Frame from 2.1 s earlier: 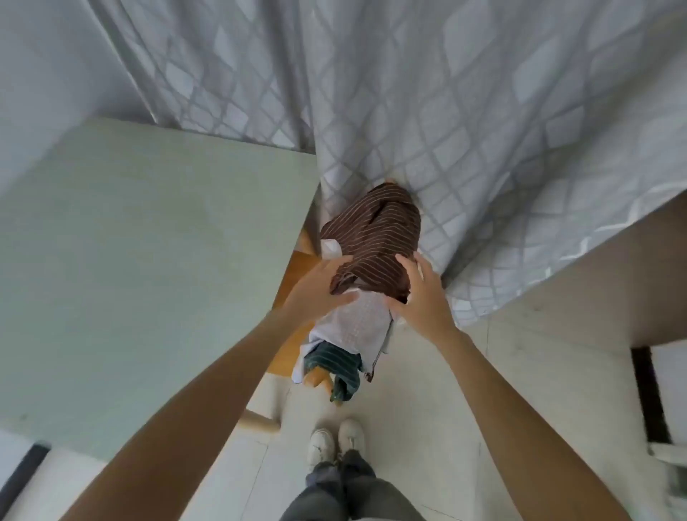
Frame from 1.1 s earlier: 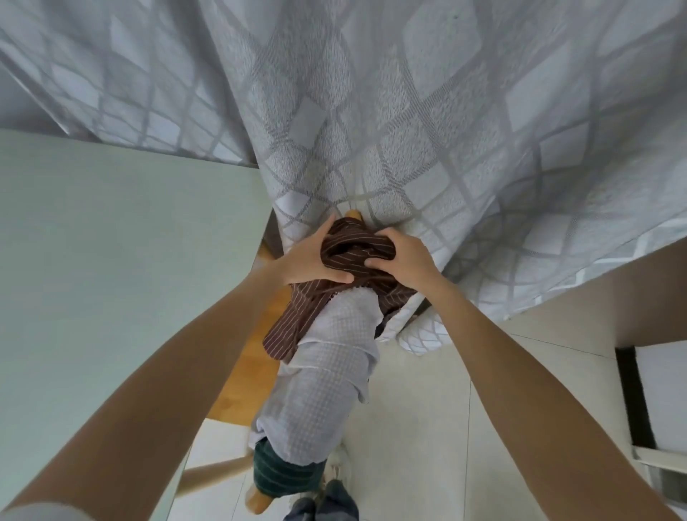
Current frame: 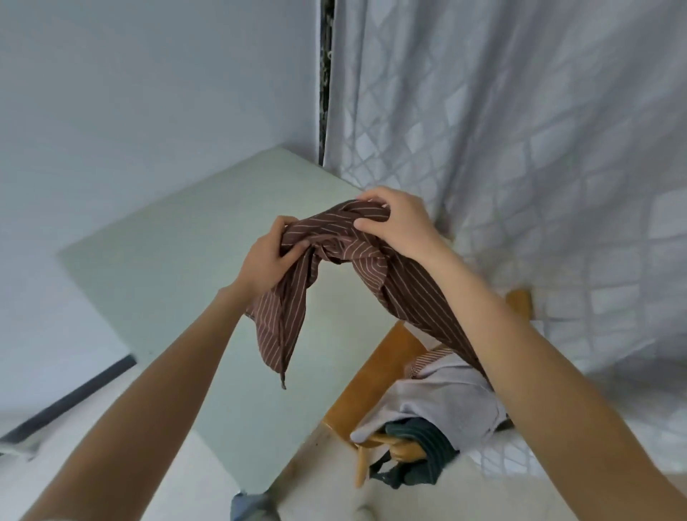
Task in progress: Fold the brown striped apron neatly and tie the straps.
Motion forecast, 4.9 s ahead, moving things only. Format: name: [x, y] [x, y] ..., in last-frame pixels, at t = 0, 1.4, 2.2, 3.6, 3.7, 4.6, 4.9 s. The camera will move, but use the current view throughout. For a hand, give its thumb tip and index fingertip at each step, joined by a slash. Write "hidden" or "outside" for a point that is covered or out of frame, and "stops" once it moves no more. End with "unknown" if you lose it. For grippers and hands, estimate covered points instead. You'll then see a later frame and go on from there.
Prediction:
brown striped apron: [338, 236] [218, 314] [212, 338] [235, 250] [238, 251] [250, 265] [251, 265]
left hand: [306, 241]/[298, 228] [162, 312]/[172, 307] [176, 304]/[177, 293] [229, 196]/[231, 189] [238, 203]/[238, 192] [296, 235]/[301, 231] [311, 285]/[319, 259]
right hand: [356, 222]/[356, 201] [239, 389]/[247, 356] [257, 287]/[254, 288] [314, 204]/[319, 202] [318, 205]/[323, 195] [337, 245]/[344, 243] [346, 290]/[354, 282]

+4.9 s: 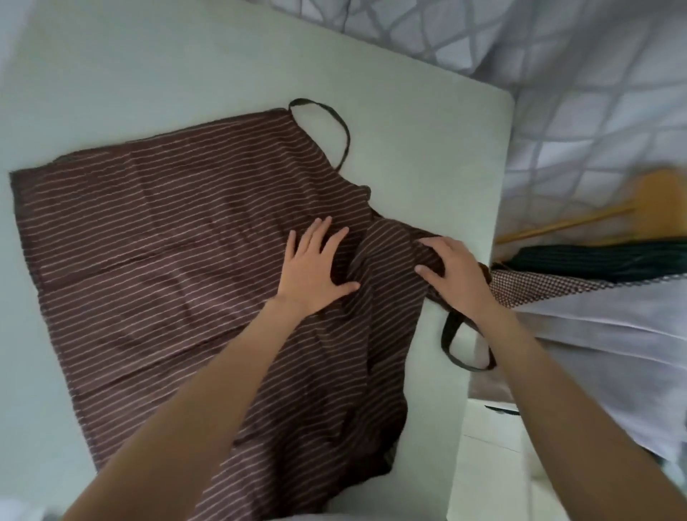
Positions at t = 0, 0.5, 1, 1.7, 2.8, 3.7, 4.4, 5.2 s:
brown striped apron: [242, 290] [269, 317] [308, 317] [290, 304] [274, 327] [260, 411] outside [238, 401]
left hand: [358, 281]/[345, 226] [382, 299]/[369, 271] [421, 318]/[415, 285] [424, 310]/[396, 277] outside/[296, 497] outside outside outside
right hand: [416, 266]/[417, 244] [458, 285]/[468, 255] [491, 209]/[496, 185] [468, 200]/[472, 179] [383, 477]/[367, 469] [404, 495]/[393, 474] outside [341, 217]/[339, 207]

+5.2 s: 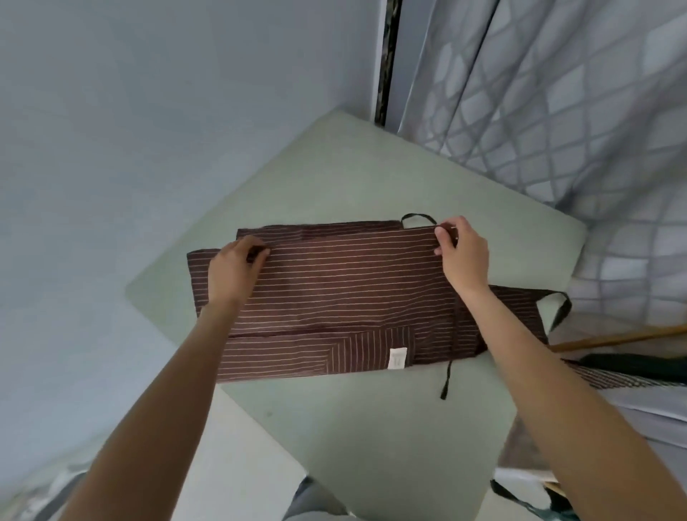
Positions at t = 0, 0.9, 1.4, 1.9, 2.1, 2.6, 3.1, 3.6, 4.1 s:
brown striped apron: [354, 306] [346, 291] [333, 271] [327, 278] [335, 286] [346, 282] [351, 283] [353, 285] [358, 284]
left hand: [265, 249]/[261, 245] [283, 223]/[280, 225] [399, 278]/[395, 256] [381, 317]/[383, 275] [402, 310]/[395, 290] [451, 258]/[448, 254] [457, 328]/[456, 301] [454, 337]/[456, 300] [453, 338]/[455, 299]
right hand: [441, 226]/[441, 225] [399, 214]/[406, 214] [440, 274]/[447, 262] [507, 337]/[507, 323] [513, 329]/[522, 315] [496, 337]/[497, 318] [508, 298]/[518, 297] [512, 347]/[519, 352] [541, 350]/[540, 353]

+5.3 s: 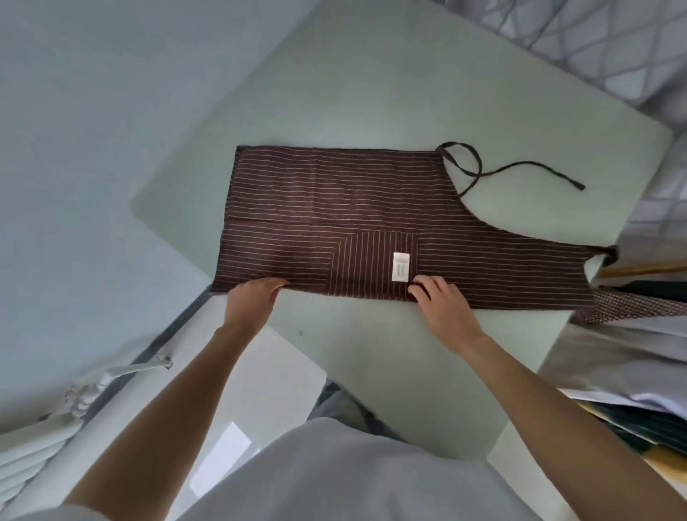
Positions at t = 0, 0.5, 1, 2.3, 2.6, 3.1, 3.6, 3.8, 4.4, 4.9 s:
brown striped apron: [370, 231] [370, 262] [371, 235] [366, 236] [359, 240] [368, 235] [368, 235] [368, 235] [376, 252] [425, 250]
left hand: [281, 286]/[284, 283] [267, 310]/[274, 304] [260, 206]/[264, 202] [401, 255]/[401, 204] [381, 263]/[389, 210] [376, 247]/[371, 216] [246, 254]/[238, 238] [194, 248]/[167, 242] [305, 203]/[301, 199] [456, 275]/[442, 229]
right hand: [432, 307]/[419, 290] [489, 300]/[493, 300] [461, 175]/[463, 177] [529, 233]/[543, 218] [532, 241]/[526, 215] [435, 247]/[434, 226] [330, 247]/[329, 236] [296, 265]/[291, 237] [380, 238]/[373, 228] [484, 264]/[483, 264]

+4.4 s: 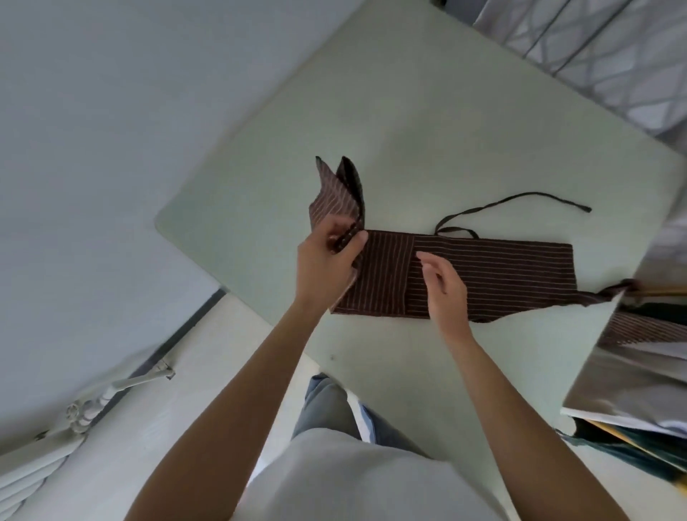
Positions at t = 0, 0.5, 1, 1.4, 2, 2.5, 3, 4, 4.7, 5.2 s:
brown striped apron: [408, 274] [451, 270] [450, 268] [472, 284] [486, 290] [477, 288] [471, 288] [477, 286] [497, 287] [537, 277]
left hand: [359, 233]/[357, 230] [496, 303]/[481, 256] [405, 300]/[394, 271] [389, 312]/[405, 288] [409, 284]/[401, 260] [404, 270]/[397, 263] [398, 267]/[389, 261] [401, 257]/[395, 235] [413, 328]/[427, 324] [521, 239]/[520, 236]
right hand: [424, 266]/[415, 254] [521, 291]/[516, 289] [507, 279]/[512, 278] [565, 289]/[564, 297] [543, 266]/[548, 257] [489, 200]/[486, 201] [503, 216]/[515, 188] [462, 329]/[462, 308] [523, 345]/[521, 320] [543, 321]/[537, 326]

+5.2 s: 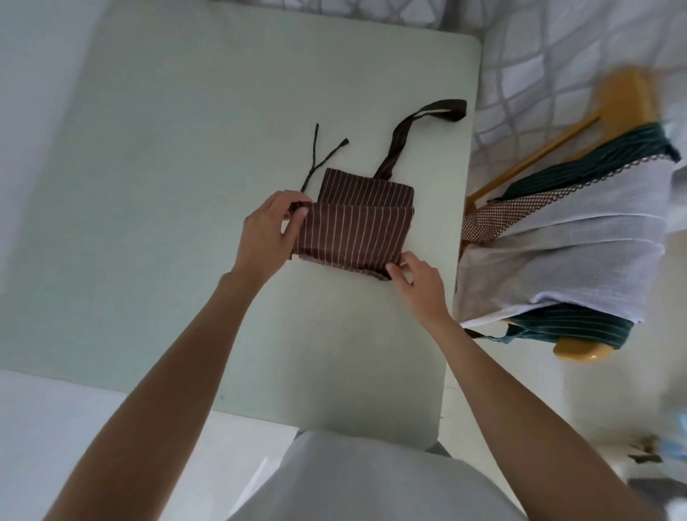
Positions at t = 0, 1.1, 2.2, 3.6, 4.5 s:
brown striped apron: [360, 226] [372, 221] [350, 232] [349, 267] [388, 218]
left hand: [301, 205]/[305, 200] [348, 255]/[351, 211] [360, 236]/[357, 205] [338, 277]/[332, 254] [322, 274]/[326, 281]
right hand: [386, 263]/[392, 267] [396, 280]/[403, 247] [375, 256]/[380, 267] [355, 283]/[362, 250] [385, 232]/[381, 229]

